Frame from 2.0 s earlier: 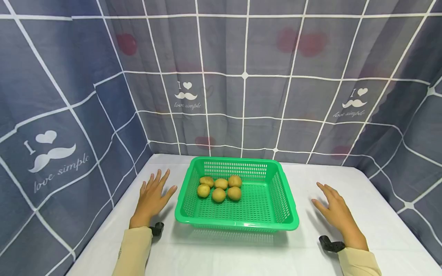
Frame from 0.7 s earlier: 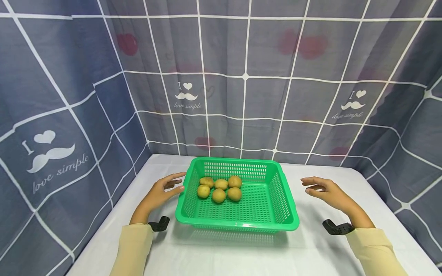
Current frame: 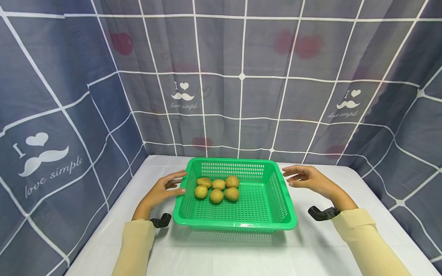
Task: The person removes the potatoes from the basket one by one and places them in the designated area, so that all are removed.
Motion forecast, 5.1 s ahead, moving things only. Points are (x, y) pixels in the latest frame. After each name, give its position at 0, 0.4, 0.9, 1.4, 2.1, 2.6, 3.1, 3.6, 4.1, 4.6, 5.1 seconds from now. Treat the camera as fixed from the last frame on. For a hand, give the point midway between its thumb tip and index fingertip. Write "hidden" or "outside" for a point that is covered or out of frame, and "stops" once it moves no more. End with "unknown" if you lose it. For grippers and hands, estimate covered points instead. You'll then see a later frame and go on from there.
yellow-brown potato: (232, 194) (232, 194) (232, 194) (232, 194) (232, 194) (232, 194) (232, 194) (231, 193) (232, 193) (234, 190) (234, 182)
right hand: (286, 179) (276, 177) (264, 172) (254, 172) (241, 174) (235, 183) (234, 193) (231, 194) (230, 195) (233, 191) (233, 184)

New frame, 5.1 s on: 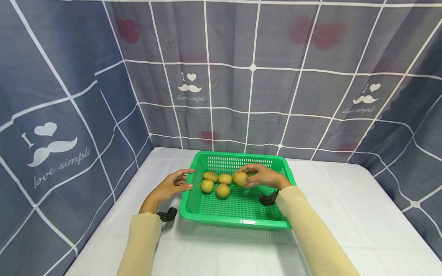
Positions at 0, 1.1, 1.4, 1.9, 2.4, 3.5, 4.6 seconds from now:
yellow-brown potato: (241, 179) (253, 159) (258, 154) (267, 151) (274, 155) (293, 164) (306, 176)
right hand: (240, 180) (251, 160) (257, 154) (267, 152) (274, 155) (293, 164) (304, 176)

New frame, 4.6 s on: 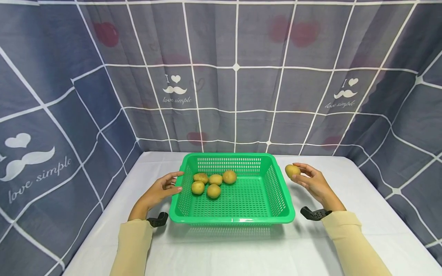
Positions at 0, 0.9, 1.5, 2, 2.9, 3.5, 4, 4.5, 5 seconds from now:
yellow-brown potato: (293, 171) (289, 182) stops
right hand: (292, 171) (289, 183) (287, 183) (287, 183) (290, 175) (287, 171) (282, 169) (274, 166) (263, 166)

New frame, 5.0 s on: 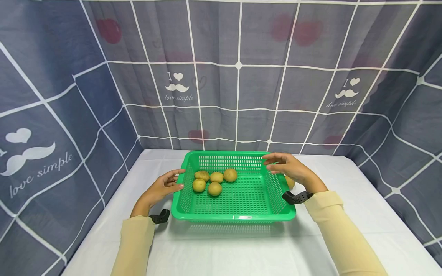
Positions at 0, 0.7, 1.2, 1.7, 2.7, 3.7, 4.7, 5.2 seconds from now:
right hand: (264, 164) (251, 164) (242, 164) (234, 166) (222, 174) (216, 184) (212, 190) (213, 190)

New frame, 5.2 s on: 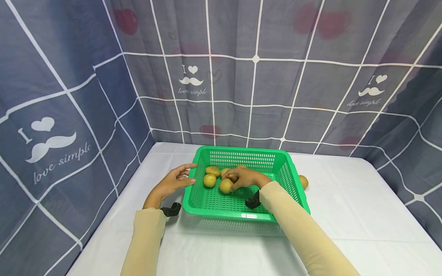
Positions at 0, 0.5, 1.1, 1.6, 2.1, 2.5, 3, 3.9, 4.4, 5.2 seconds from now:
yellow-brown potato: (227, 186) (226, 177) (230, 165) (233, 158) (236, 156) (241, 153) (248, 152) (256, 148) (264, 148) (278, 152)
right hand: (224, 187) (225, 179) (228, 165) (232, 158) (235, 155) (240, 152) (247, 150) (256, 147) (263, 147) (278, 150)

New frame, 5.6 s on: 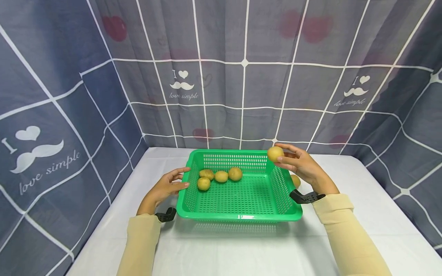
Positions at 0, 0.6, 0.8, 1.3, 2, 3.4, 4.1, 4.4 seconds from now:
yellow-brown potato: (276, 154) (286, 159) (288, 160) (293, 162) (302, 167) (310, 177) (309, 180) (307, 181)
right hand: (276, 154) (287, 158) (290, 160) (296, 163) (305, 167) (310, 178) (312, 182) (311, 182)

